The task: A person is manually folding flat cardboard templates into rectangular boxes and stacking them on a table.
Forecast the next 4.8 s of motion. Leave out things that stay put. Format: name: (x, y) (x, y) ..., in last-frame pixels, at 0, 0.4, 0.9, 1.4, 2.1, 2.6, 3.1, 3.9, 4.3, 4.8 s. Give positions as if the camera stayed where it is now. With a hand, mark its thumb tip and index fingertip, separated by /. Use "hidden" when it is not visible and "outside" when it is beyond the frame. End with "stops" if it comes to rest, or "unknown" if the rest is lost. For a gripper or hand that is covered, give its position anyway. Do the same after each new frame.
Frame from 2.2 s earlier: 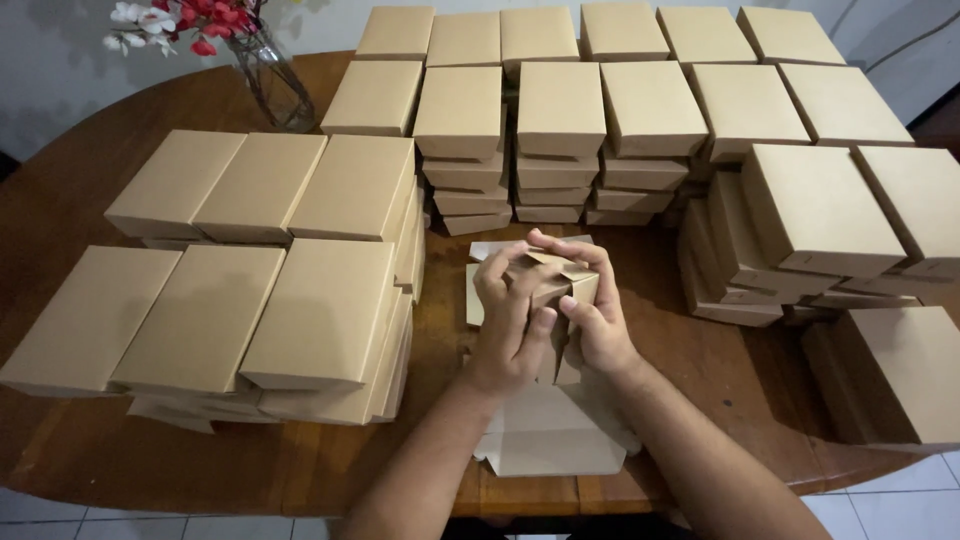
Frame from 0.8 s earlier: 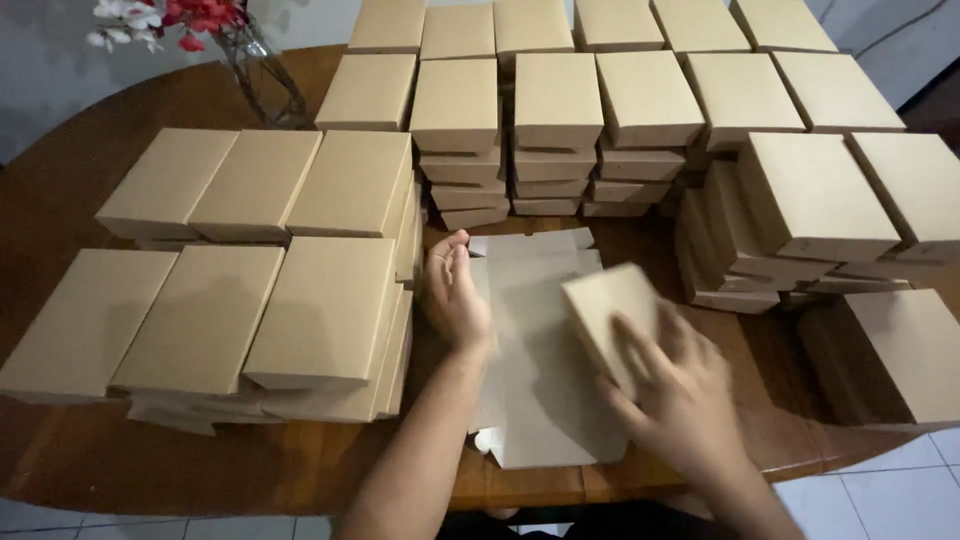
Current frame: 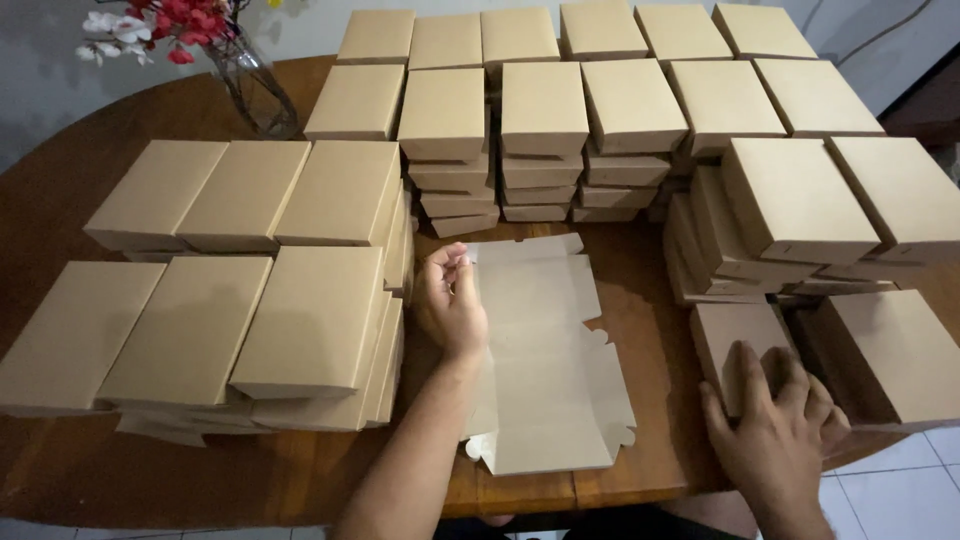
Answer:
folded brown cardboard box: (746, 354) (747, 354) (745, 354) (745, 352) (744, 356) (759, 359) (759, 359) (759, 359) (780, 368) (767, 365)
left hand: (460, 263)/(463, 250) (459, 264)/(462, 251) (460, 264)/(465, 254) (461, 266)/(464, 255) (500, 265)/(494, 239) (678, 181)/(648, 209) (723, 176)/(691, 195) (710, 223)/(656, 256) (776, 323)/(718, 334) (663, 273)/(594, 258)
right hand: (703, 394)/(739, 351) (707, 393)/(746, 350) (704, 401)/(734, 355) (700, 397)/(730, 350) (713, 388)/(762, 340) unknown

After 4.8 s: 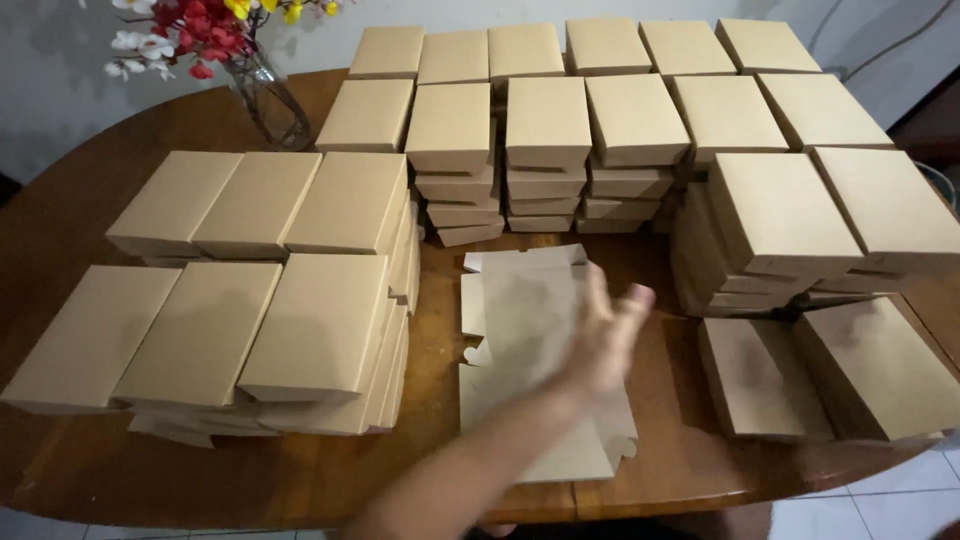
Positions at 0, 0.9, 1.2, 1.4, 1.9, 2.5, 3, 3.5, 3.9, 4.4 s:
stack of flat cardboard box templates: (534, 357) (540, 361) (547, 366) (548, 367) (547, 366) (548, 365) (548, 363) (562, 370) (509, 295) (500, 326)
left hand: (650, 282)/(587, 267) (475, 276)/(463, 255) (483, 276)/(473, 255) (486, 272)/(476, 255) (482, 270)/(477, 263) (484, 269)/(479, 254) (489, 269)/(473, 244) (462, 290)/(478, 325) (489, 377)/(424, 365) (452, 399)/(423, 356)
right hand: (910, 345)/(879, 323) (574, 271)/(586, 253) (587, 264)/(592, 257) (584, 262)/(592, 256) (588, 262)/(590, 250) (571, 263)/(575, 247) (573, 284)/(587, 263) (637, 298)/(647, 252) (636, 425)/(641, 379) (644, 416)/(582, 417)

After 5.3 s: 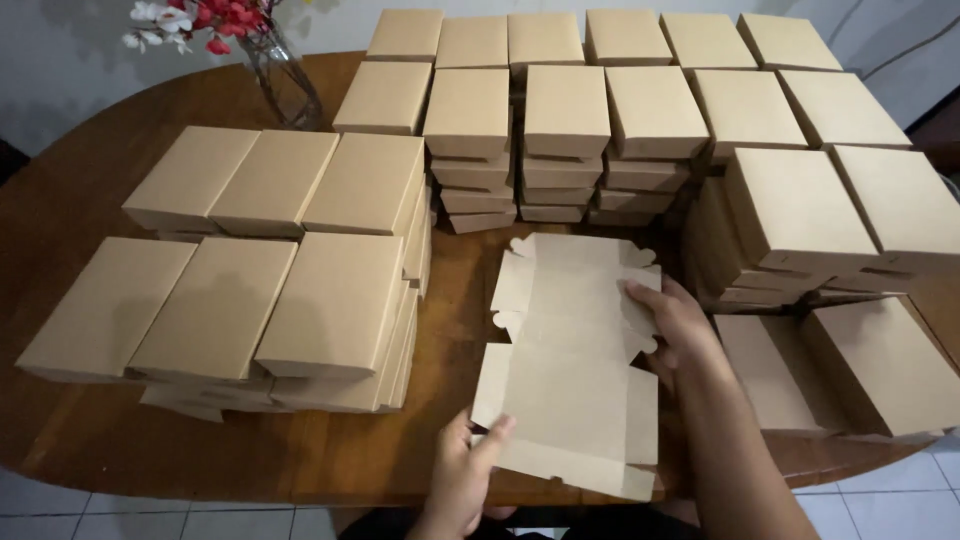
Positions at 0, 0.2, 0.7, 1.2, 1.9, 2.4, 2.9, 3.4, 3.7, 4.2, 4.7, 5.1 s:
left hand: (506, 415)/(511, 412) (529, 440)/(491, 451) (516, 314)/(484, 279) (545, 284)/(510, 242) (540, 287)/(511, 249) (530, 273)/(511, 248) (529, 274)/(506, 242) (531, 283)/(531, 245) (555, 287)/(547, 261) (551, 284)/(555, 264) (554, 291)/(568, 263) (554, 291)/(567, 262)
right hand: (628, 281)/(630, 277) (612, 280)/(618, 276) (588, 301)/(639, 278) (560, 286)/(576, 247) (563, 271)/(581, 246) (566, 261)/(582, 248) (583, 261)/(599, 238) (597, 257)/(606, 247) (593, 257)/(597, 242) (590, 269)/(574, 250) (577, 282)/(579, 260) (569, 285)/(580, 267)

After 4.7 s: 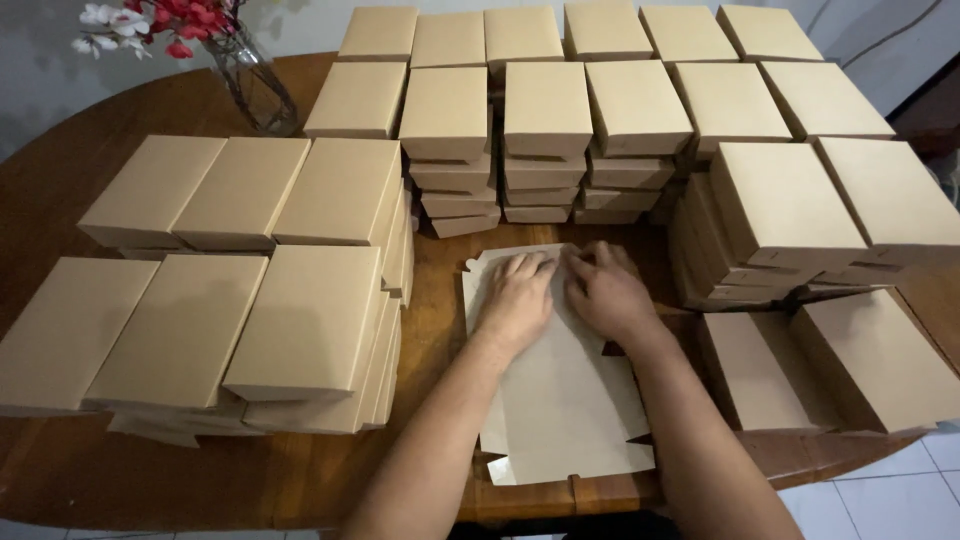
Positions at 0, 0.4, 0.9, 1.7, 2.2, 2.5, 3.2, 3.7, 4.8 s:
left hand: (542, 295)/(556, 266) (543, 296)/(556, 265) (541, 299)/(554, 269) (485, 288)/(456, 270) (478, 278)/(464, 270) (473, 267)/(466, 270) (473, 273)/(466, 262) (473, 268)/(466, 261) (513, 306)/(495, 267)
right hand: (566, 285)/(567, 262) (558, 289)/(569, 269) (561, 285)/(567, 264) (577, 263)/(585, 234) (587, 265)/(592, 239) (573, 270)/(579, 242) (573, 273)/(572, 249) (573, 273)/(566, 254) (558, 276)/(564, 259)

